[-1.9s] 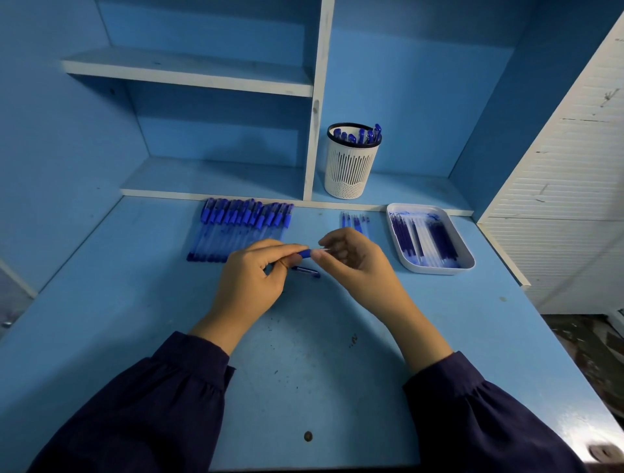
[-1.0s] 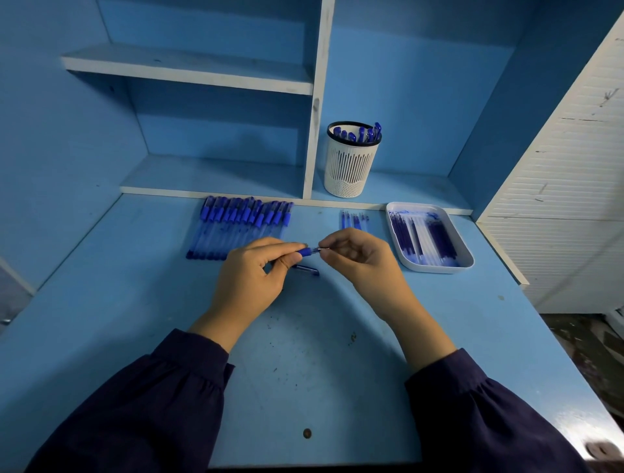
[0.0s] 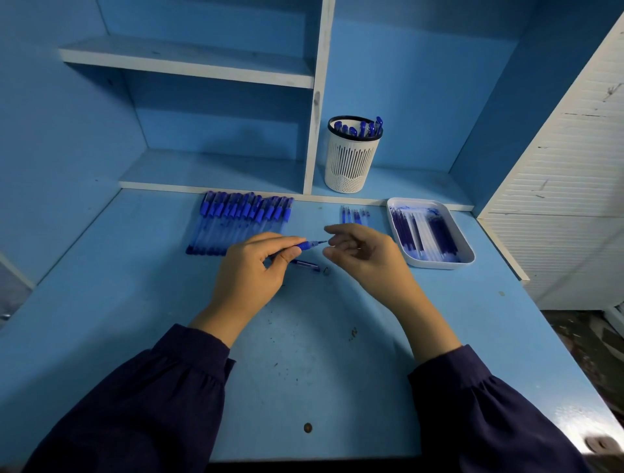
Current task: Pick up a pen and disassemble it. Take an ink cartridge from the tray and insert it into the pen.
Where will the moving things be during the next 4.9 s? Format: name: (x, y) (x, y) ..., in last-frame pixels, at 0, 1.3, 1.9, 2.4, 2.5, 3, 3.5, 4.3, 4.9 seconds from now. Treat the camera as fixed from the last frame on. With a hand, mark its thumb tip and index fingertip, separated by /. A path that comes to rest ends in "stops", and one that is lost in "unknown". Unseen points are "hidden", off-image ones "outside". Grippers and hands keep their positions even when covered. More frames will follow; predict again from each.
blue pen with clear barrel: (298, 247) (299, 228) (308, 211) (316, 219) (318, 222) (322, 227) stops
empty clear ink cartridge: (322, 242) (363, 204) (340, 226) stops
full blue ink cartridge: hidden hidden hidden hidden hidden (413, 234) (400, 220) (372, 212) (346, 214)
left hand: (297, 248)/(300, 235) (296, 232)/(302, 215) (306, 214)/(311, 199) (312, 220)/(319, 207) (316, 223)/(323, 209) (318, 228)/(325, 214) stops
right hand: (327, 251)/(326, 233) (366, 207)/(363, 191) (333, 213)/(336, 206) (386, 202)/(380, 197) (408, 212)/(402, 208) (423, 236)/(414, 231) (401, 218)/(393, 209) (376, 209)/(379, 205) (364, 212)/(363, 204)

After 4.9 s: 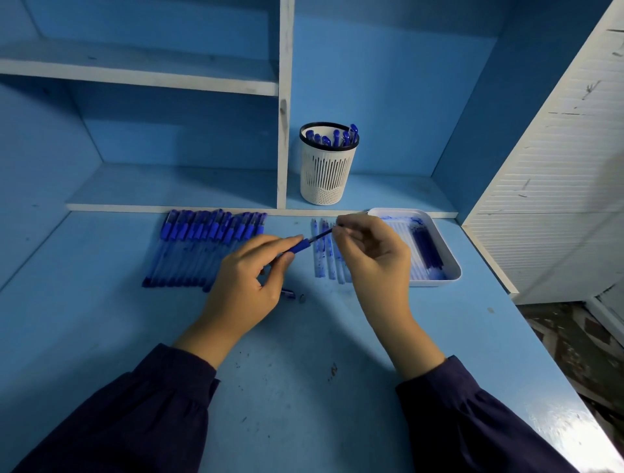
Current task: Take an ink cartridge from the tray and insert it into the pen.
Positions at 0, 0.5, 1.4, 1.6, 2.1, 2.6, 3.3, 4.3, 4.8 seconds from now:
blue pen with clear barrel: (295, 249) (293, 249) (274, 253) (276, 256) (283, 261) (289, 266) (290, 267) (290, 268) (261, 256)
small silver pen tip: (302, 298) (302, 298) (299, 295) (305, 277) (314, 254) (315, 261) (310, 263) (310, 265) (284, 249)
full blue ink cartridge: (320, 236) (319, 237) (296, 245) (299, 249) (304, 255) hidden hidden hidden hidden
left hand: (287, 254)/(297, 234) (285, 255)/(293, 234) (265, 256)/(272, 239) (268, 258)/(276, 241) (276, 262)/(284, 246) (281, 266)/(290, 251) (280, 267)/(290, 251) (282, 269)/(293, 254) (253, 258)/(263, 243)
right hand: (340, 233)/(339, 224) (345, 233)/(335, 227) (303, 299)/(299, 288) (310, 281)/(305, 277) (324, 259)/(317, 251) (318, 264)/(314, 258) (314, 264)/(314, 261) (314, 266)/(311, 264) (283, 299)/(280, 284)

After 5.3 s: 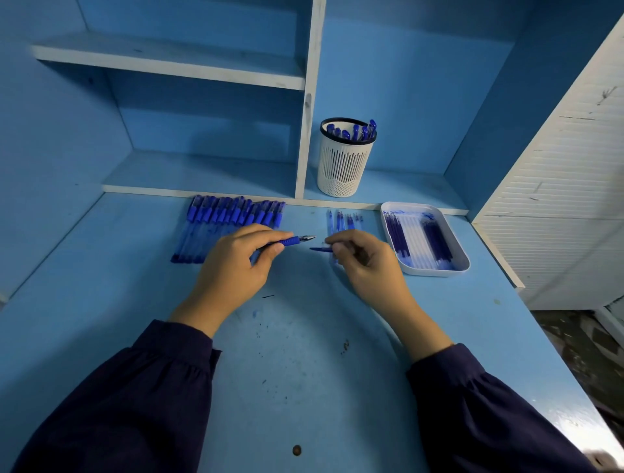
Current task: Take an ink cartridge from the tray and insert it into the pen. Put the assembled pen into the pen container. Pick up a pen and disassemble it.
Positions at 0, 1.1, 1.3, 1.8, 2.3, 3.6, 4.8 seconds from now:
blue pen with clear barrel: (285, 242) (299, 249) (310, 236) (394, 136) (363, 115) hidden hidden
blue pen cap: (329, 250) (318, 248) (339, 233) (426, 118) (373, 91) hidden hidden
blue pen with clear barrel: (277, 222) (277, 222) (277, 222) (277, 222) (277, 222) (277, 232) (272, 253)
blue pen cap: (280, 209) (280, 209) (280, 209) (280, 209) (280, 209) (280, 209) (263, 209)
left hand: (279, 244)/(289, 231) (292, 248)/(303, 235) (299, 241)/(307, 224) (272, 216)/(273, 198) (272, 220)/(270, 200) (239, 245)/(241, 224) (274, 231)/(254, 204)
right hand: (338, 247)/(327, 244) (325, 246)/(320, 241) (337, 234)/(334, 224) (428, 123)/(437, 109) (374, 99)/(371, 91) (283, 243)/(278, 230) (283, 276)/(279, 253)

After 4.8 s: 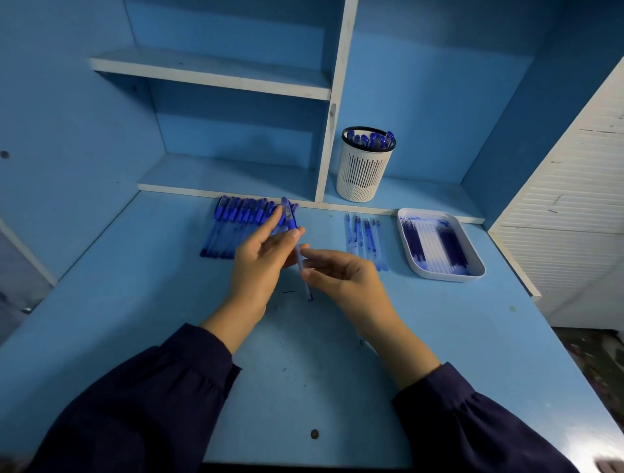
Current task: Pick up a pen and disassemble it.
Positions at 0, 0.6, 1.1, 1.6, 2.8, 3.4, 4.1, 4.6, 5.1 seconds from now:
blue pen with clear barrel: (297, 249) (318, 258) (322, 260) (321, 261) (318, 259) (300, 242) (307, 256) stops
blue pen cap: (288, 210) (337, 241) (336, 244) (336, 244) (339, 238) (316, 262) stops
small silver pen tip: hidden hidden hidden hidden hidden (319, 232) (324, 251) (327, 254) (340, 246)
left hand: (297, 230)/(279, 205) (321, 266)/(322, 244) (316, 265)/(322, 242) (314, 265)/(323, 243) (318, 265)/(327, 236) (297, 244)/(299, 226) (299, 255)/(307, 244) stops
right hand: (305, 273)/(302, 250) (333, 243)/(334, 231) (337, 246)/(334, 241) (338, 247)/(333, 242) (344, 237)/(341, 229) (322, 270)/(321, 261) (326, 257)/(327, 247) (331, 257)/(329, 248) (338, 252)/(337, 244)

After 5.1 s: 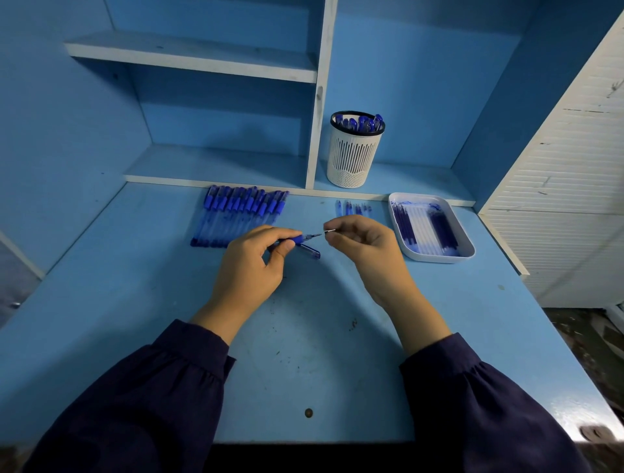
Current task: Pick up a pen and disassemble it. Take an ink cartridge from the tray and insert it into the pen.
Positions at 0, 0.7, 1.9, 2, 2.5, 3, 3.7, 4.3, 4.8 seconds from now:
blue pen with clear barrel: (295, 240) (294, 241) (299, 238) (299, 238) (295, 215) (306, 207) (327, 211) stops
small silver pen tip: (330, 230) (328, 260) stops
empty clear ink cartridge: (315, 235) (314, 236) (342, 213) (352, 206) (334, 215) (335, 224) stops
full blue ink cartridge: hidden hidden hidden hidden hidden hidden hidden (412, 227) (407, 208)
left hand: (289, 242)/(297, 230) (288, 241)/(296, 231) (296, 241)/(302, 227) (296, 240)/(301, 228) (289, 217)/(295, 200) (300, 209)/(307, 193) (319, 212)/(329, 199) (321, 216)/(330, 204) (320, 214)/(328, 199)
right hand: (328, 236)/(327, 228) (332, 265)/(328, 260) (362, 209)/(367, 196) (372, 201)/(377, 187) (338, 207)/(327, 196) (335, 205)/(332, 197) (420, 228)/(412, 221) (420, 229)/(410, 226) (405, 206)/(401, 197)

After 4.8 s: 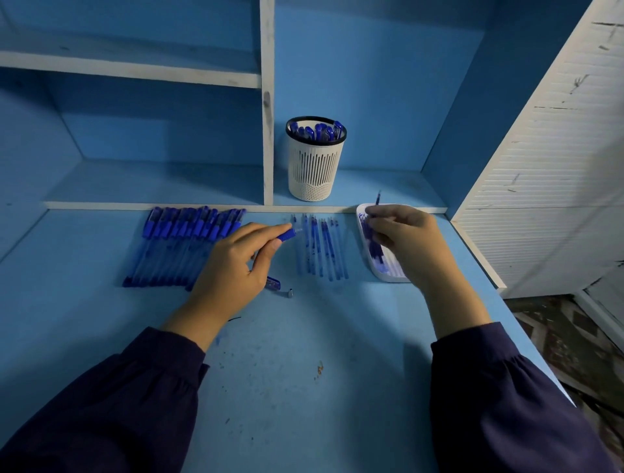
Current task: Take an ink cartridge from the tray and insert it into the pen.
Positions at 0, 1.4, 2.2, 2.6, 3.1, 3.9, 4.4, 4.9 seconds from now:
blue pen with clear barrel: (284, 236) (277, 237) (264, 253) (263, 256) (266, 261) (272, 268) stops
small silver pen tip: (290, 293) (290, 293) (290, 293) (289, 289) (296, 251) (296, 262) stops
full blue ink cartridge: (374, 224) (304, 222) (282, 245) (283, 247) (286, 253) hidden hidden hidden
left hand: (276, 239)/(285, 221) (267, 241)/(277, 223) (255, 257)/(263, 239) (254, 260)/(262, 242) (259, 263)/(269, 246) (263, 269)/(277, 252) stops
right hand: (372, 222)/(367, 212) (318, 224)/(319, 212) (301, 257)/(294, 246) (294, 290)/(288, 289) (301, 256)/(299, 250) (296, 269)/(295, 258) stops

